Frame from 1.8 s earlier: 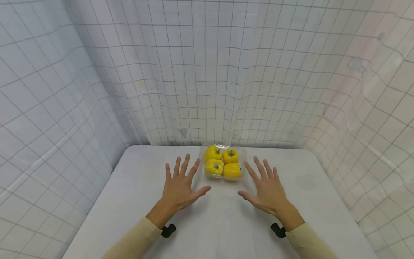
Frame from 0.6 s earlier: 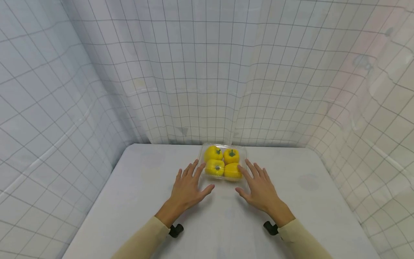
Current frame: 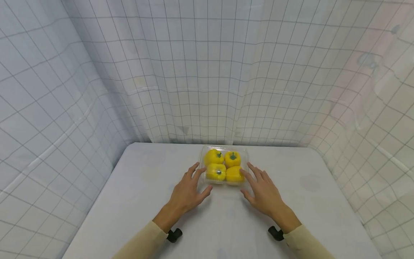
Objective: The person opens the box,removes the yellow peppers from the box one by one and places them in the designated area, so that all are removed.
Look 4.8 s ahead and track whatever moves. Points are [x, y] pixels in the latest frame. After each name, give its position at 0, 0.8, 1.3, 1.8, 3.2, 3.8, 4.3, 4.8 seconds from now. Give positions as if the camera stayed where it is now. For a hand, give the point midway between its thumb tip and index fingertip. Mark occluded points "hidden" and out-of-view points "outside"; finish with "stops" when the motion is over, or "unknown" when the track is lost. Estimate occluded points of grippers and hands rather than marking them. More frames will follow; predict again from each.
clear plastic clamshell box: [224, 165] [226, 173] [228, 179] [230, 184] stops
yellow bell pepper: [216, 173] [218, 180] [219, 186] [222, 192] [220, 196] stops
yellow bell pepper: [233, 159] [234, 165] [236, 170] [238, 174] stops
left hand: [202, 177] [202, 186] [203, 193] [205, 199] [197, 197] [197, 199] stops
right hand: [234, 180] [238, 188] [240, 192] [243, 196] [209, 196] [198, 199] [196, 201] [199, 203]

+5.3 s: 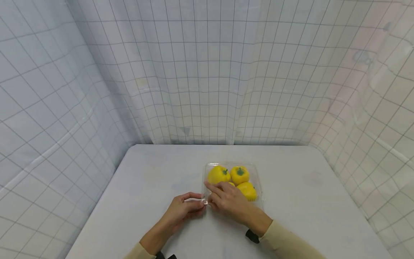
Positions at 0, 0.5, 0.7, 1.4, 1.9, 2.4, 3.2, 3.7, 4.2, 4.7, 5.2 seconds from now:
left hand: [197, 199] [198, 201] [198, 201] [198, 202] [197, 196] [197, 194] [197, 195] [197, 195] [196, 196] [197, 195] [202, 192]
right hand: [203, 199] [204, 200] [204, 202] [215, 197] [227, 196] [237, 194] [245, 191] [250, 190] [250, 186] [253, 174] [253, 165]

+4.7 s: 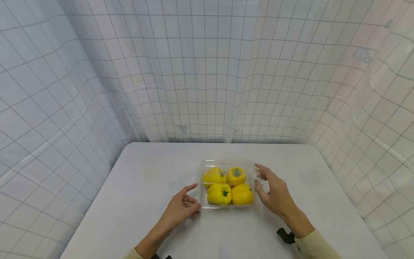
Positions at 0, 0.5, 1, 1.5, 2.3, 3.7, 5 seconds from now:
left hand: [193, 194] [199, 191] [202, 189] [202, 189] [199, 191] [197, 189] [195, 189]
right hand: [249, 173] [250, 164] [246, 156] [241, 158] [238, 165] [216, 188] [206, 196]

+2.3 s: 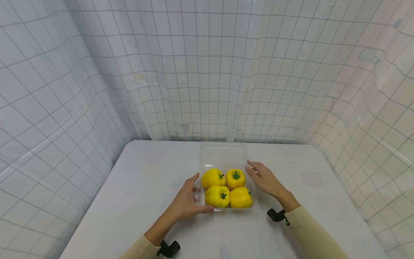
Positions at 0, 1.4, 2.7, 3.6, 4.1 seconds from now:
right hand: [240, 165] [218, 188] [208, 196] stops

